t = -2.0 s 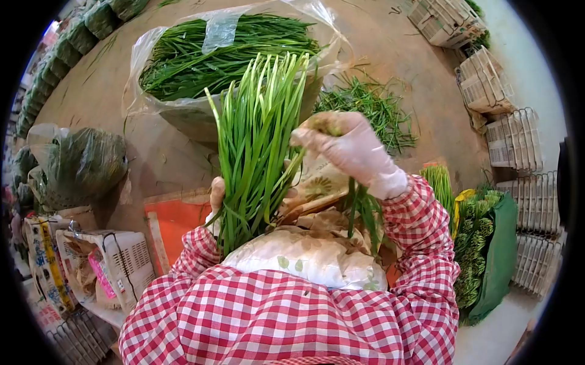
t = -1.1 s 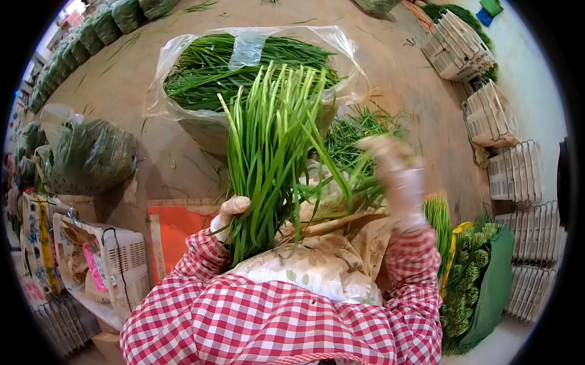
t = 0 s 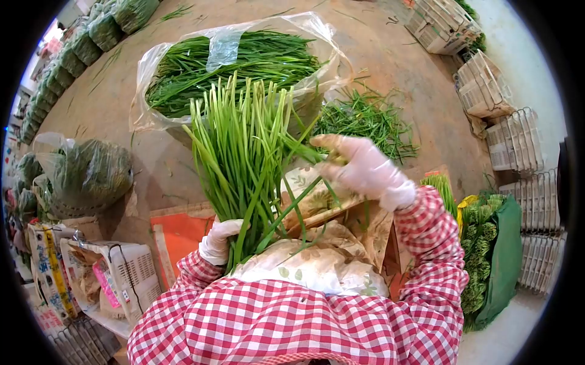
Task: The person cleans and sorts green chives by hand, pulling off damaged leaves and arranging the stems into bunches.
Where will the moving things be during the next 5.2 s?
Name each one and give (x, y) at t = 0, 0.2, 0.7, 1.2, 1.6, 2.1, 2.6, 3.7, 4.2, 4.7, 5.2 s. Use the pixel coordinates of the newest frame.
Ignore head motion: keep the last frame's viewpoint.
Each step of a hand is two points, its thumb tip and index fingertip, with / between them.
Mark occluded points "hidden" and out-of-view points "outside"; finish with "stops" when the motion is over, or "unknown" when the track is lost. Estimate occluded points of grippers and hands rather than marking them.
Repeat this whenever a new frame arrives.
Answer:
large bunch of green chives: (245, 169) (258, 172) (256, 169) (260, 170) (264, 172) (303, 161) (299, 170) (288, 179) (280, 184) (278, 189) (286, 191)
small handful of green chives: (336, 175) (358, 140) (448, 110) (397, 156) (448, 140) (509, 204) (430, 218) hidden hidden hidden hidden
left hand: (241, 227)/(257, 207) (243, 231)/(265, 206) (248, 229)/(263, 208) (254, 229)/(270, 194) (260, 228)/(271, 203) (290, 211)/(295, 200) (279, 216)/(290, 191) (251, 195)/(278, 183) (268, 228)/(268, 202) (261, 236)/(267, 214) (265, 234)/(271, 207)
right hand: (317, 169)/(315, 141) (346, 123)/(343, 114) (397, 77)/(398, 71) (355, 133)/(345, 125) (423, 62)/(431, 43) (548, 149)/(547, 152) (442, 184)/(452, 181) (315, 181)/(288, 175) (371, 131)/(366, 123) (322, 160)/(325, 141) (348, 148)/(344, 141)

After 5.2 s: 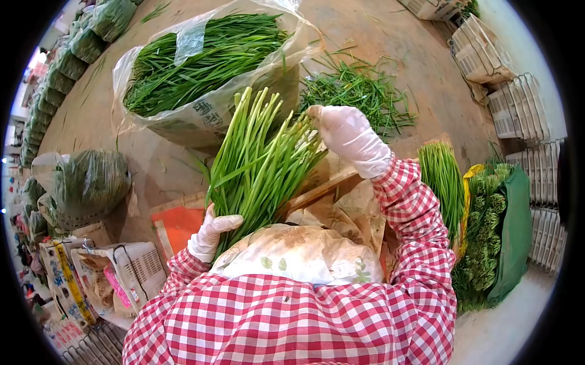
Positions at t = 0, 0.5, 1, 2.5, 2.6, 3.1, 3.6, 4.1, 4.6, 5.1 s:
large bunch of green chives: (256, 173) (254, 165) (257, 162) (279, 169) (273, 167) (256, 172) (250, 171) (245, 170) (253, 168) (255, 168)
left hand: (237, 220)/(243, 191) (247, 221)/(245, 190) (245, 218)/(245, 192) (265, 221)/(252, 173) (257, 216)/(251, 181) (239, 207)/(243, 188) (228, 204)/(241, 191) (229, 210)/(234, 190) (234, 212)/(235, 190) (238, 211)/(240, 190)
right hand: (318, 119)/(314, 112) (290, 142)/(291, 122) (304, 114)/(314, 84) (302, 130)/(301, 122) (305, 118)/(306, 113) (308, 130)/(318, 123) (379, 70)/(376, 61) (300, 143)/(298, 128) (319, 108)/(323, 88) (302, 115)/(310, 114)

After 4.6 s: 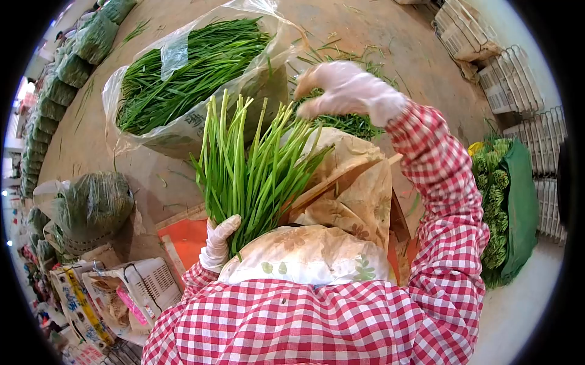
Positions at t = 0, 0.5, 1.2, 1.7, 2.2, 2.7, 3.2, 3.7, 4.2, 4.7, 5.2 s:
large bunch of green chives: (249, 173) (250, 173) (245, 170) (256, 174) (277, 174) (260, 169) (257, 169) (260, 171) (265, 185) (264, 184) (235, 181)
left hand: (235, 219)/(234, 197) (239, 218)/(238, 196) (243, 218)/(236, 195) (248, 217)/(244, 193) (265, 220)/(250, 184) (244, 214)/(245, 191) (232, 206)/(246, 192) (233, 206)/(243, 191) (244, 212)/(248, 196) (245, 224)/(243, 196) (196, 201)/(223, 184)
right hand: (305, 106)/(307, 85) (290, 115)/(298, 113) (276, 164)/(282, 132) (353, 49)/(344, 29) (275, 114)/(276, 91) (274, 71)/(279, 68) (256, 122)/(263, 112) (255, 79)/(245, 60) (238, 174)/(241, 126) (248, 103)/(254, 102) (325, 92)/(337, 96)

